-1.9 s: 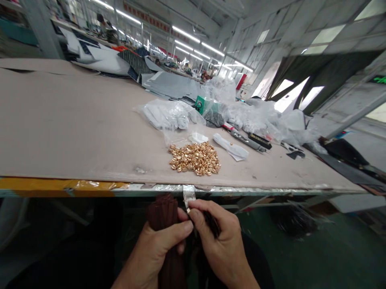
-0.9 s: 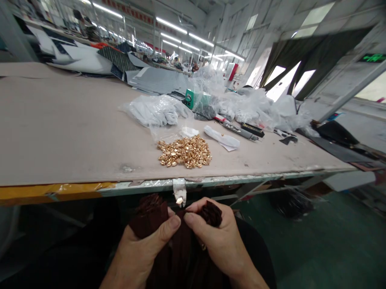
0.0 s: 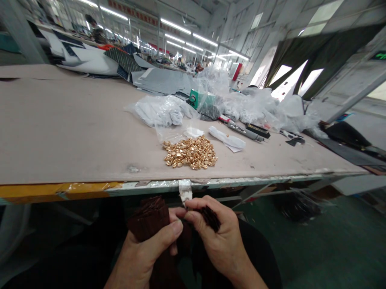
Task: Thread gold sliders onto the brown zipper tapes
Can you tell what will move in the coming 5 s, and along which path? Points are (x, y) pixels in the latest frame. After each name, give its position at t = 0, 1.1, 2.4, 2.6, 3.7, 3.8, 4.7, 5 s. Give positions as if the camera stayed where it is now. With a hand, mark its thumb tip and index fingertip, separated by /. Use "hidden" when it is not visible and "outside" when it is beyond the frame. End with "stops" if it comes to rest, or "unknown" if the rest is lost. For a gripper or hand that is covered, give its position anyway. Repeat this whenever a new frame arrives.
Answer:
large bundle of brown zipper tapes: (151, 225) (153, 225) (159, 212) (161, 210) (160, 210) (160, 210) (167, 221) (163, 218)
bundle of brown zipper tapes with sliders: (210, 219) (215, 219) (211, 207) (209, 205) (207, 194) (202, 194) (209, 174) (194, 166)
brown zipper tape: (185, 237) (184, 239) (188, 236) (188, 235) (193, 226) (190, 224) hidden hidden
left hand: (182, 218)/(177, 223) (181, 217)/(179, 222) (186, 209)/(182, 226) (189, 210)/(184, 221) (185, 200)/(178, 221) (186, 201)/(178, 225) (197, 224)/(186, 233) (191, 217)/(183, 228)
right hand: (188, 213)/(183, 210) (183, 225)/(190, 219) (193, 208)/(199, 213) (191, 206)/(197, 213) (186, 193)/(193, 204) (186, 186)/(190, 197) (194, 171)/(195, 172) (189, 165)/(190, 168)

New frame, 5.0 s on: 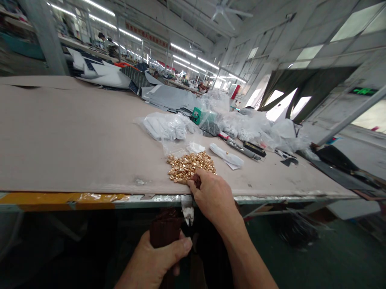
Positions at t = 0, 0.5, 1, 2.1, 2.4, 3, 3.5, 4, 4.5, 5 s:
bundle of brown zipper tapes with sliders: (197, 181) (199, 186) (190, 183) (210, 241) (213, 238) (221, 196) (211, 257) (215, 251) (210, 236) (204, 260)
gold zipper slider: hidden hidden hidden hidden (187, 237) (182, 234) (183, 236) (188, 232) (187, 221) (190, 216)
left hand: (194, 235)/(184, 246) (188, 231)/(182, 243) (186, 232)/(180, 244) (186, 235)/(188, 236) (192, 238)/(187, 242) (182, 226)/(184, 236) (184, 233)/(185, 259) (189, 234)/(185, 260) (190, 230)/(188, 251) (200, 255)/(191, 255)
right hand: (192, 181)/(193, 183) (189, 182)/(187, 185) (187, 182)/(187, 187) (190, 236)/(180, 234) (192, 233)/(184, 235) (208, 188)/(205, 188) (187, 255)/(182, 256) (195, 241)/(186, 237) (193, 224)/(185, 220) (180, 258)/(176, 232)

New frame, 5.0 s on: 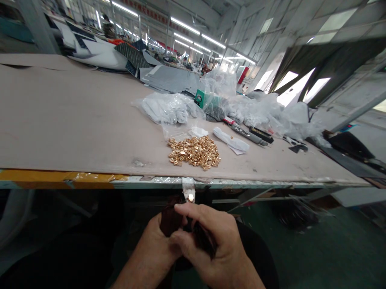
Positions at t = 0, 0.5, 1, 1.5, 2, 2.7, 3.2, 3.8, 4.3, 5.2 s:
large bundle of brown zipper tapes: (171, 219) (167, 221) (155, 224) (158, 222) (165, 218) (164, 204) (165, 201) (165, 198) (165, 199) (162, 199)
bundle of brown zipper tapes with sliders: (204, 238) (214, 225) (219, 215) (214, 228) (219, 227) (215, 206) (213, 203) stops
brown zipper tape: hidden (182, 226) (182, 240) (184, 244) (191, 247) (191, 237) (190, 233) stops
left hand: (201, 233)/(191, 233) (201, 248)/(195, 221) (189, 220)/(177, 224) (189, 215)/(183, 218) (195, 217)/(181, 231) (192, 204)/(186, 220) (195, 204)/(186, 213) (195, 203)/(186, 208) (194, 201)/(184, 208) (190, 201)/(180, 210)
right hand: (180, 235)/(175, 211) (185, 226)/(191, 223) (194, 220)/(193, 210) (190, 226)/(188, 223) (194, 220)/(195, 220) (197, 206)/(202, 210) (193, 203)/(198, 211) stops

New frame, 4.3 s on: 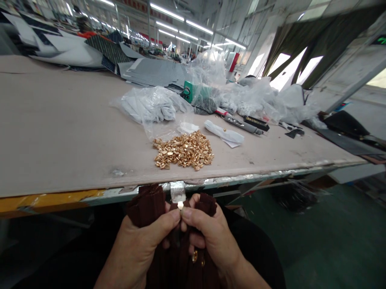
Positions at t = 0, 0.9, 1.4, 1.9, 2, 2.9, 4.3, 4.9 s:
large bundle of brown zipper tapes: (148, 212) (145, 212) (144, 213) (145, 214) (145, 215) (148, 214) (153, 223) (158, 233)
bundle of brown zipper tapes with sliders: (206, 206) (206, 207) (206, 208) (206, 203) (205, 203) (196, 167) (201, 228) (199, 207)
brown zipper tape: (180, 246) (179, 248) (179, 249) (181, 242) (181, 242) (181, 231) hidden hidden
gold zipper slider: hidden hidden hidden hidden hidden hidden (175, 212) (175, 202)
left hand: (183, 210)/(173, 218) (179, 210)/(169, 222) (179, 213)/(170, 224) (182, 206)/(171, 216) (182, 206)/(171, 219) (181, 203)/(174, 217) (184, 219)/(178, 231) (190, 236)/(181, 238)
right hand: (182, 210)/(189, 216) (181, 210)/(190, 219) (183, 209)/(190, 218) (182, 205)/(190, 215) (182, 205)/(190, 215) (178, 160)/(184, 172) (181, 218)/(176, 221) (177, 202)/(180, 203)

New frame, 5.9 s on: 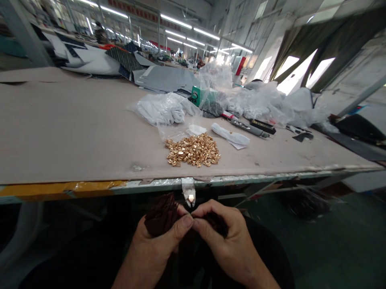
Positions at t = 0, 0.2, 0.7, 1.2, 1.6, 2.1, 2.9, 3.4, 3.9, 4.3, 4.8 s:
large bundle of brown zipper tapes: (161, 221) (159, 214) (159, 209) (163, 203) (163, 200) (165, 198) (164, 198) (163, 198) (162, 201) (166, 199) (163, 207)
bundle of brown zipper tapes with sliders: (216, 224) (216, 251) (218, 208) (213, 202) (212, 200) (211, 199) (211, 199) (211, 196) (212, 192) (205, 164) (189, 166)
brown zipper tape: (188, 241) (183, 237) (193, 240) (191, 236) (191, 233) (190, 232) (190, 230) (190, 229) (193, 225) (193, 218) (191, 228)
left hand: (192, 213)/(186, 222) (185, 209)/(181, 222) (186, 207)/(184, 222) (191, 207)/(182, 223) (191, 207)/(184, 218) (194, 203)/(188, 214) (195, 204)/(188, 207) (192, 201)/(184, 208) (189, 196)/(182, 214) (193, 193)/(187, 202) (192, 207)/(183, 221)
right hand: (193, 219)/(192, 225) (198, 234)/(184, 237) (201, 205)/(197, 218) (196, 208)/(203, 211) (194, 207)/(200, 213) (194, 206)/(199, 213) (192, 204)/(196, 214) (192, 199)/(199, 209) (191, 190)/(198, 202) (187, 158)/(193, 171) (177, 168)/(180, 170)

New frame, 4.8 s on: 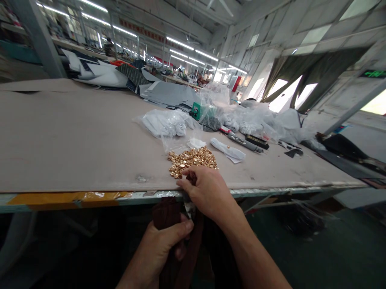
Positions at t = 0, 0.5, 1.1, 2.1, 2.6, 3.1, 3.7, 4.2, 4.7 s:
large bundle of brown zipper tapes: (166, 218) (164, 220) (164, 224) (174, 237) (167, 232) (167, 227) (169, 215) (168, 212) (167, 215)
bundle of brown zipper tapes with sliders: (191, 179) (205, 199) (212, 234) (218, 232) (223, 258) (221, 225) (214, 215) (212, 211) (216, 207)
brown zipper tape: hidden hidden hidden (192, 236) (193, 255) (197, 257) (194, 248) (193, 244) (195, 239)
left hand: (194, 219)/(186, 234) (189, 218)/(187, 226) (191, 220)/(186, 220) (209, 257)/(201, 238) (194, 226)/(187, 234) (190, 221)/(186, 246) (195, 218)/(191, 226) (195, 216)/(189, 222) (194, 208)/(186, 227)
right hand: (181, 181)/(183, 183) (187, 195)/(187, 203) (197, 223)/(187, 213) (190, 239)/(197, 237) (202, 248)/(195, 247) (202, 223)/(199, 235) (197, 217)/(204, 226) (195, 215)/(199, 224) (195, 205)/(200, 216)

